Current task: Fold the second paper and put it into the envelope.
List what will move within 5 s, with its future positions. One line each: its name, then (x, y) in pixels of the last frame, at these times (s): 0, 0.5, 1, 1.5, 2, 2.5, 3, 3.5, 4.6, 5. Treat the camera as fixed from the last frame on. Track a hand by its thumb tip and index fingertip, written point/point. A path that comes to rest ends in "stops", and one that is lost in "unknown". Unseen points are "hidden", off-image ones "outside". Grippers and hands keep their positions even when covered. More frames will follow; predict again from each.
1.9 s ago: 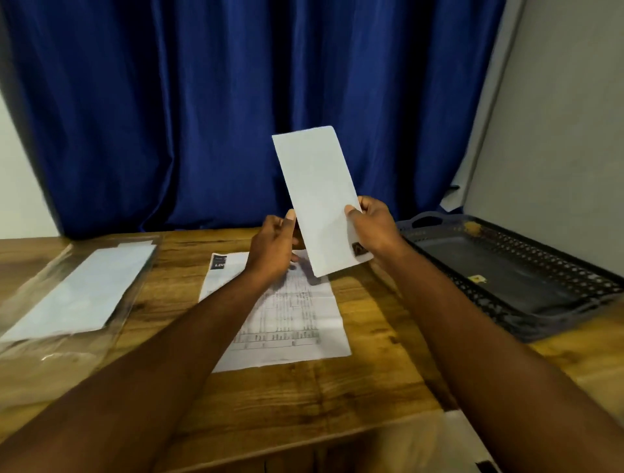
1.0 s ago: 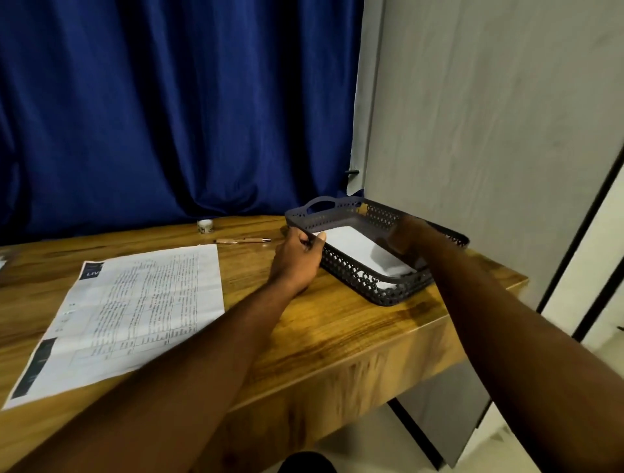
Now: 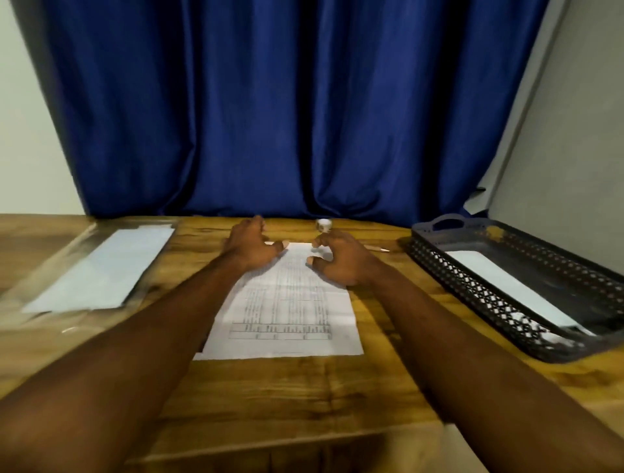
white printed paper sheet: (289, 297) (270, 287) (269, 286) (269, 284) (267, 289) (269, 286) (254, 282) (265, 277) (265, 270) (255, 274)
left hand: (288, 244)/(266, 235) (264, 253)/(238, 222) (263, 254)/(240, 222) (255, 254)/(253, 212) (242, 251)/(258, 239) (255, 256)/(247, 253) (253, 259)/(246, 246) (254, 259)/(249, 238) (272, 264)/(255, 264) (259, 262)/(261, 252)
right hand: (307, 261)/(314, 247) (290, 253)/(297, 245) (289, 253)/(298, 244) (290, 254)/(302, 230) (296, 250)/(291, 235) (298, 261)/(287, 250) (260, 264)/(260, 246) (289, 257)/(306, 241) (298, 245)/(300, 257) (268, 262)/(267, 245)

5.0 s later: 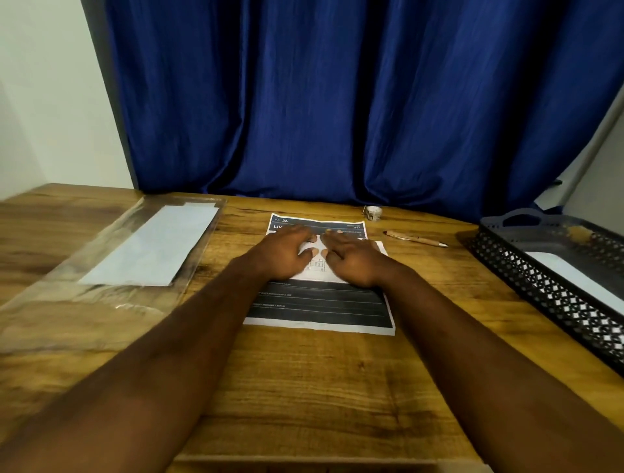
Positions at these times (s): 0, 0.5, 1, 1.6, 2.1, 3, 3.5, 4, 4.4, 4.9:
white printed paper sheet: (320, 264) (333, 262) (333, 252) (335, 247) (316, 249) (326, 247) (302, 245) (322, 253) stops
clear plastic bag of envelopes: (137, 259) (137, 259) (137, 259) (137, 259) (137, 259) (137, 259) (137, 259) (170, 259) (170, 257) (165, 246)
left hand: (315, 250)/(316, 240) (316, 249)/(311, 226) (315, 234)/(313, 217) (320, 246)/(306, 247) (312, 248)/(311, 228) (307, 242)/(290, 222) (248, 241)/(211, 222) (167, 279)/(168, 259) (150, 288)/(168, 257) (167, 237)/(170, 234)
right hand: (324, 251)/(322, 232) (353, 249)/(367, 230) (358, 234)/(364, 216) (361, 236)/(358, 242) (317, 246)/(317, 229) (347, 245)/(352, 230) (302, 246)/(305, 230) (229, 267)/(230, 243) (215, 270)/(211, 245) (170, 266)/(165, 262)

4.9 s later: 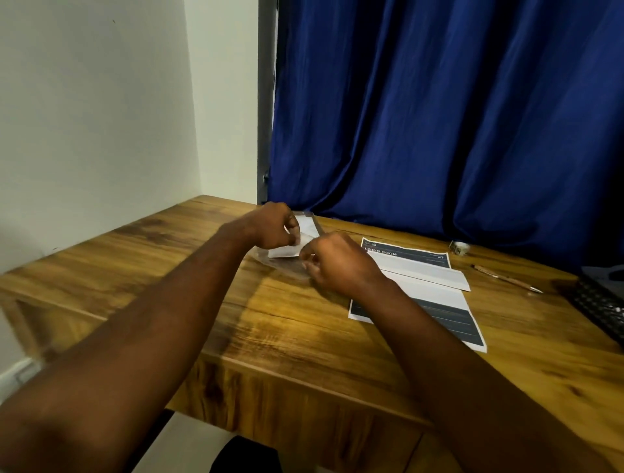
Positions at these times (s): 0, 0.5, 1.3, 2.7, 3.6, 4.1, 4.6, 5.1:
plain white envelope: (298, 240) (298, 240) (297, 247) (293, 251) (296, 252) (296, 249) (297, 246) (301, 243)
left hand: (297, 241)/(299, 239) (300, 235)/(304, 234) (299, 235)/(303, 234) (297, 235)/(301, 234) (302, 238)/(306, 241) (295, 274)/(304, 244) (287, 268)/(297, 252) (302, 270)/(297, 249)
right hand: (304, 261)/(300, 258) (303, 275)/(301, 260) (313, 260)/(306, 255) (302, 276)/(303, 263) (312, 265)/(306, 249) (317, 265)/(313, 259) (312, 256)/(307, 255) (317, 233)/(315, 234)

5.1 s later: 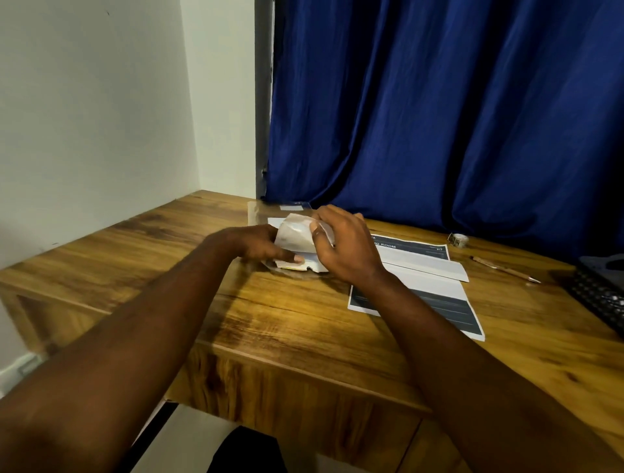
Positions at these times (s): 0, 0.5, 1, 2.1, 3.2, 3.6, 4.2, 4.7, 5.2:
white printed paper sheet: (415, 262) (415, 262) (415, 262) (415, 262) (425, 252) (445, 221) (451, 251) (454, 261) (448, 267)
plain white envelope: (299, 234) (343, 211) (399, 222) (373, 232) (340, 239) (343, 239) (338, 243) (339, 248) (344, 248)
clear plastic bag of envelopes: (288, 247) (293, 249) (295, 239) (275, 235) stops
left hand: (301, 262)/(296, 242) (286, 259)/(281, 238) (304, 266)/(288, 251) (396, 253)/(385, 209) (397, 261)/(387, 210) (406, 263)/(388, 211) (404, 268)/(387, 218) (406, 276)/(394, 232) (413, 281)/(406, 238)
right hand: (315, 224)/(314, 226) (404, 176)/(398, 179) (467, 221)/(460, 217) (431, 232)/(427, 235) (406, 262)/(410, 241) (456, 215)/(456, 215) (438, 239)/(444, 238) (432, 251)/(435, 250) (421, 251)/(422, 249)

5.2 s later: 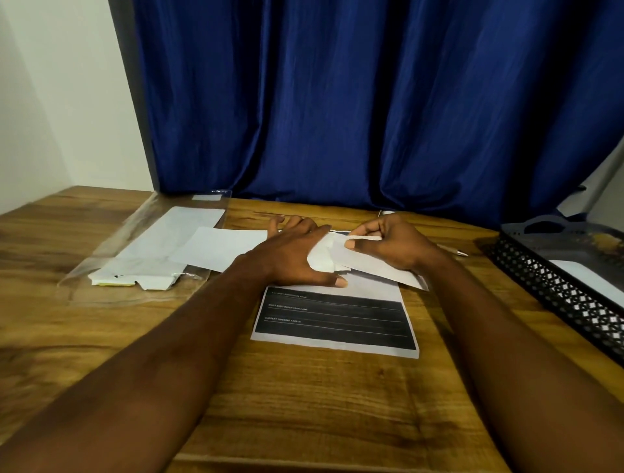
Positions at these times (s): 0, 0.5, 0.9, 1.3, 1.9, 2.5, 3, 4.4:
white printed paper sheet: (373, 261) (354, 239) (360, 235) (353, 238) hidden hidden hidden hidden
plain white envelope: (258, 249) (246, 236) (253, 236) (251, 237) (261, 235) (266, 237) (268, 239) (259, 251)
left hand: (341, 278)/(331, 226) (331, 254)/(311, 198) (337, 264)/(318, 196) (338, 262)/(319, 194) (338, 261)/(324, 191) (344, 263)/(330, 192) (348, 265)/(334, 198) (335, 254)/(334, 239)
right hand: (347, 241)/(348, 238) (388, 229)/(377, 229) (354, 221)/(352, 209) (374, 224)/(376, 208) (342, 225)/(354, 211) (330, 236)/(335, 220) (335, 242)/(342, 226) (338, 273)/(340, 243)

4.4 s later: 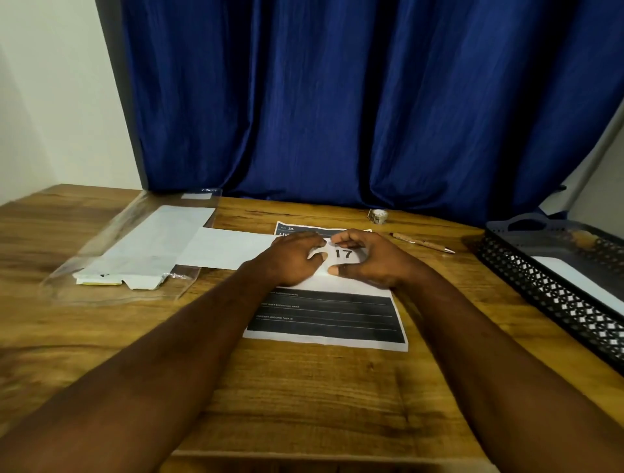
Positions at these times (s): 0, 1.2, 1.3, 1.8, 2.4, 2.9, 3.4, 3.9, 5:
plain white envelope: (251, 250) (314, 226) (316, 227) (310, 255) (305, 255) stops
small roll of stamps: (377, 216) (377, 216) (377, 216) (377, 216) (377, 216) (375, 211) (332, 204) (336, 220) (333, 228)
left hand: (326, 252)/(325, 237) (317, 214)/(327, 197) (312, 214)/(323, 205) (328, 274)/(318, 264) (350, 242)/(331, 246) (344, 239)/(330, 240) (340, 230)/(323, 198) (343, 232)/(330, 212) (335, 236)/(326, 218)
right hand: (329, 271)/(331, 241) (376, 221)/(379, 223) (378, 227)/(379, 222) (386, 251)/(376, 254) (386, 232)/(385, 225) (382, 224)/(388, 220) (340, 216)/(335, 217) (353, 218)/(345, 217) (348, 230)/(340, 230)

